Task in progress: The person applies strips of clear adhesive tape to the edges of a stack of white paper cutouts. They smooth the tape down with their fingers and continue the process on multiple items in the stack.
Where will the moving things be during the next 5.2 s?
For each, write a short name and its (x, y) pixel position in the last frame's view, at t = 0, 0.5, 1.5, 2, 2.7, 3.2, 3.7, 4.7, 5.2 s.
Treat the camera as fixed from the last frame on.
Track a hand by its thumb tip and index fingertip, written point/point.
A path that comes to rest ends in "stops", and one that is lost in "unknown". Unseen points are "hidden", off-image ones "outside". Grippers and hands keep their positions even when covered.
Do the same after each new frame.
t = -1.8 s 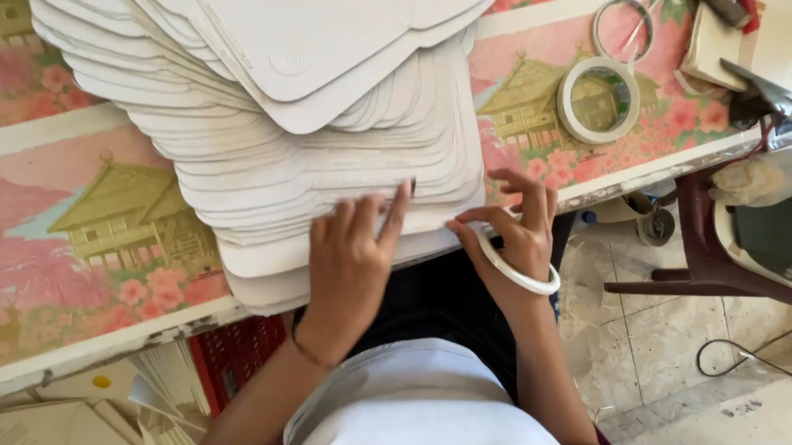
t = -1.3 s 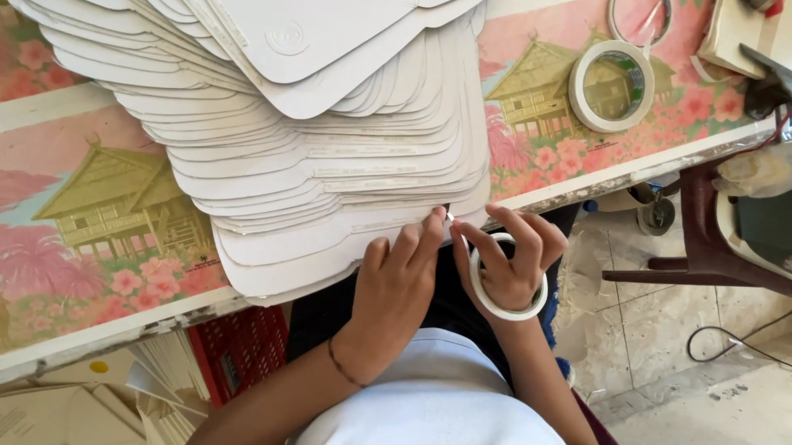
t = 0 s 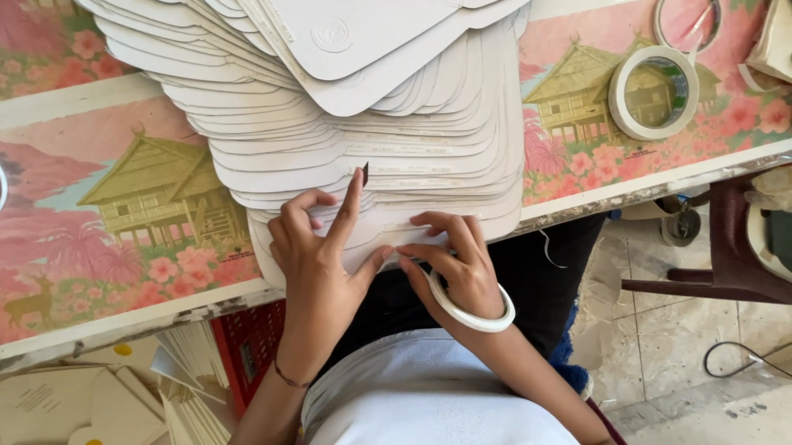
thin white tape roll: (470, 300) (550, 275) (552, 281) (496, 293) (563, 274) (584, 282) (562, 264) (473, 293) (552, 277)
small dark blade: (365, 174) (394, 165) (486, 215) (380, 169) (377, 178) (487, 196) (468, 207) (368, 180) (369, 177)
white paper cutout: (371, 241) (401, 232) (360, 238) hidden hidden hidden hidden hidden hidden
white paper cutout: hidden hidden (403, 241) (403, 241) (403, 241) (334, 265) (341, 236) hidden hidden
left hand: (387, 245)/(360, 175) (413, 246)/(386, 162) (455, 244)/(490, 218) (375, 241)/(376, 167) (389, 251)/(372, 180) (426, 241)/(483, 197) (436, 230)/(468, 203) (375, 251)/(363, 177) (388, 250)/(363, 178)
right hand: (402, 257)/(402, 250) (487, 230)/(501, 235) (497, 224)/(504, 228) (430, 255)/(433, 249) (492, 232)/(503, 232) (510, 228)/(521, 227) (506, 210)/(503, 207) (405, 259)/(406, 255) (477, 242)/(487, 236)

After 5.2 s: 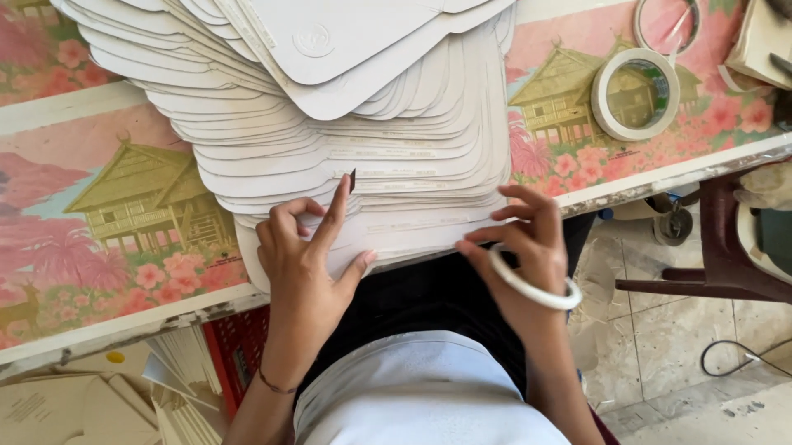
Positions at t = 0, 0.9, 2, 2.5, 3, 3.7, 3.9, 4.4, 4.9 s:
thin white tape roll: (535, 277) hidden (545, 296) (549, 271) (590, 273) (540, 247) (532, 260) (514, 291) (459, 299)
small dark blade: (353, 180) (457, 188) (431, 151) (399, 26) (421, 165) (427, 190) (445, 196) (422, 183) (354, 185)
fanned stack of white paper cutouts: (324, 96) (310, 49) (311, 53) outside (343, 37) stops
white paper cutout: hidden hidden hidden (431, 196) (401, 211) (379, 166) (377, 180) stops
left hand: (374, 253)/(345, 182) (398, 209)/(426, 188) (432, 225)/(426, 145) (435, 133)/(396, 31) (377, 224)/(408, 156) (393, 227)/(425, 189) (408, 239)/(439, 196) (372, 221)/(410, 178) (375, 254)/(348, 185)
right hand: (461, 243)/(471, 238) (520, 244)/(522, 220) (481, 230)/(483, 229) (483, 220)/(483, 220) (507, 207)/(505, 202) (478, 193)/(481, 187) (475, 204)/(475, 203) (455, 246)/(457, 238) (392, 257)/(394, 256)

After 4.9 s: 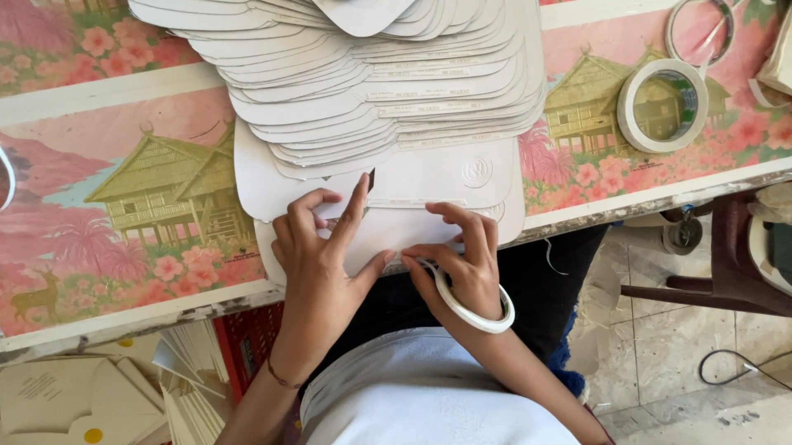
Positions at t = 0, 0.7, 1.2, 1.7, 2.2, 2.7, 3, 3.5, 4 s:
thin white tape roll: (471, 299) (545, 290) (583, 292) (568, 278) (553, 261) (554, 258) (555, 251) (549, 255) (528, 282)
small dark blade: (371, 179) (430, 178) (405, 170) (399, 146) (399, 113) (403, 113) (407, 98) (424, 187) (469, 195)
white paper cutout: (384, 232) (419, 233) (416, 236) (409, 219) (411, 199) (412, 196) (414, 188) (353, 197) (361, 199)
left hand: (389, 250)/(366, 180) (440, 260)/(429, 179) (351, 222)/(399, 168) (343, 198)/(390, 146) (343, 167)/(390, 110) (347, 164)/(394, 111) (347, 152)/(397, 95) (386, 224)/(421, 185) (434, 229)/(468, 195)
right hand: (406, 254)/(408, 253) (493, 238)/(502, 244) (506, 231)/(516, 236) (492, 226)/(502, 232) (486, 212)/(492, 208) (487, 213)/(493, 206) (484, 212)/(493, 197) (494, 197)/(493, 194) (479, 215)/(482, 217)

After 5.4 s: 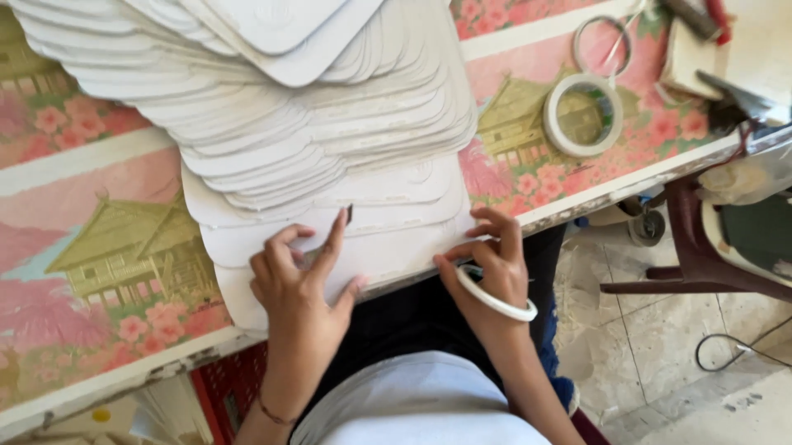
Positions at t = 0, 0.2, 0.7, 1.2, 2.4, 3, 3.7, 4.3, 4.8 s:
thin white tape roll: (495, 292) (509, 294) (505, 288) (496, 294) (522, 284) (526, 293) (501, 282) (438, 315) (499, 296)
small dark blade: (349, 214) (439, 224) (380, 202) (433, 231) (328, 212) (429, 224) (430, 231) (330, 220) (327, 216)
white paper cutout: (371, 257) (310, 291) (388, 245) (325, 253) (346, 234) hidden hidden hidden hidden
white paper cutout: hidden hidden hidden (302, 299) (302, 299) (299, 289) (319, 251) (351, 240) hidden
left hand: (365, 281)/(345, 213) (429, 285)/(424, 219) (336, 233)/(375, 199) (408, 263)/(431, 234) (350, 283)/(322, 214) (384, 259)/(410, 213) (406, 259)/(426, 233) (335, 282)/(326, 219) (352, 282)/(320, 219)
right hand: (439, 255)/(451, 258) (448, 252)/(458, 254) (443, 245)/(447, 239) (440, 247)/(444, 248) (448, 258)/(459, 258) (455, 247)/(470, 249) (442, 242)/(451, 242) (369, 289)/(373, 287) (425, 268)/(433, 261)

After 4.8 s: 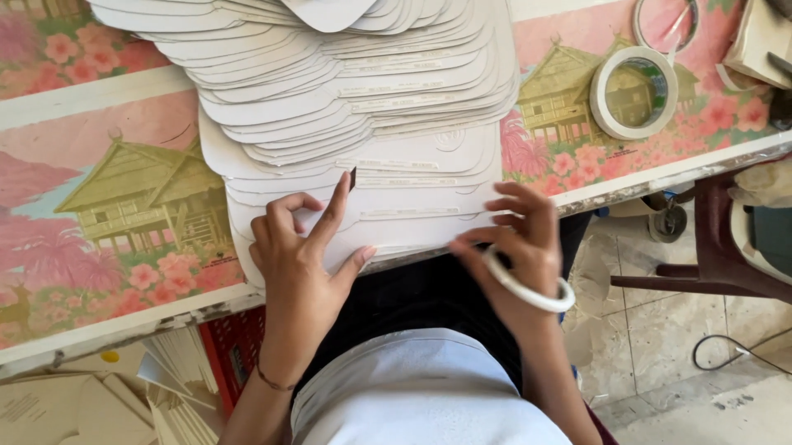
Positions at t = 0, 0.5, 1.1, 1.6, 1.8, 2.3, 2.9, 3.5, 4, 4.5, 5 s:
thin white tape roll: (528, 278) (533, 266) (540, 258) (521, 283) (506, 285) (449, 291) (522, 272) (539, 264) (524, 293) (441, 289) (531, 274)
small dark blade: (353, 178) (439, 166) (427, 186) (462, 203) (414, 194) (346, 175) (378, 170) (421, 157) (470, 203) (342, 184) (347, 178)
white paper cutout: (381, 235) (313, 257) (305, 224) (331, 218) hidden hidden hidden hidden hidden hidden hidden
white paper cutout: hidden hidden (329, 267) (329, 267) (329, 267) (329, 267) (390, 243) (427, 220) (346, 229) hidden hidden
left hand: (372, 249)/(346, 180) (446, 241)/(431, 167) (396, 204)/(425, 182) (433, 232)/(458, 211) (376, 235)/(405, 194) (369, 250)/(341, 177) (392, 247)/(372, 170) (375, 185)/(417, 159) (436, 230)/(469, 205) (356, 253)/(337, 181) (366, 249)/(342, 180)
right hand: (451, 242)/(461, 235) (470, 230)/(487, 233) (478, 209)/(489, 208) (470, 236)/(478, 235) (451, 243)/(461, 234) (383, 258)/(384, 249) (468, 231)/(479, 232) (482, 211)/(487, 209) (474, 239)/(481, 237) (379, 253)/(380, 253) (454, 238)/(465, 237)

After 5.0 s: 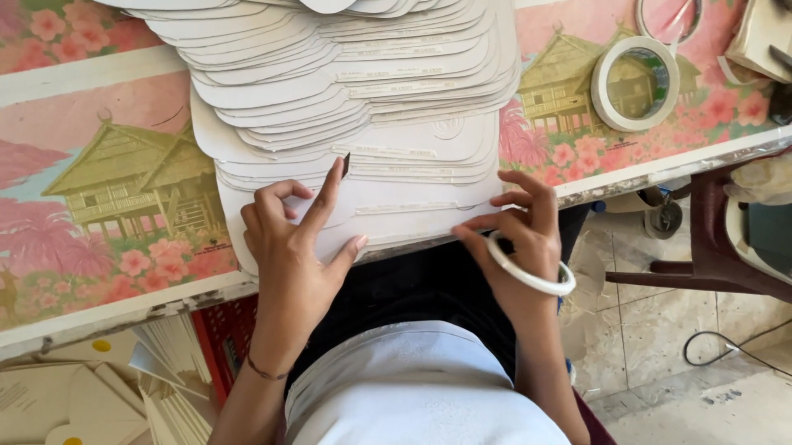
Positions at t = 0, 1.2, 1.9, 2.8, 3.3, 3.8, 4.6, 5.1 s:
thin white tape roll: (530, 263) (535, 251) (502, 285) (537, 265) (559, 263) (527, 255) (513, 278) (507, 283)
small dark blade: (345, 164) (420, 184) (409, 168) (352, 149) (397, 144) (425, 191) (454, 193) (452, 195)
white paper cutout: (377, 226) (311, 205) (274, 216) hidden hidden hidden hidden hidden
white paper cutout: hidden (280, 252) (280, 252) (280, 252) (400, 202) (319, 207) (325, 208) (317, 207)
left hand: (364, 238)/(340, 165) (391, 210)/(416, 185) (369, 220)/(403, 168) (371, 238)/(347, 150) (346, 183)/(413, 140) (387, 220)/(422, 187) (432, 225)/(446, 206) (443, 228)/(443, 220)
right hand: (453, 227)/(464, 226) (478, 197)/(480, 192) (435, 237)/(439, 229) (473, 221)/(485, 225) (487, 208)/(505, 211) (475, 202)/(474, 196) (465, 221)/(469, 221) (467, 227)/(473, 226)

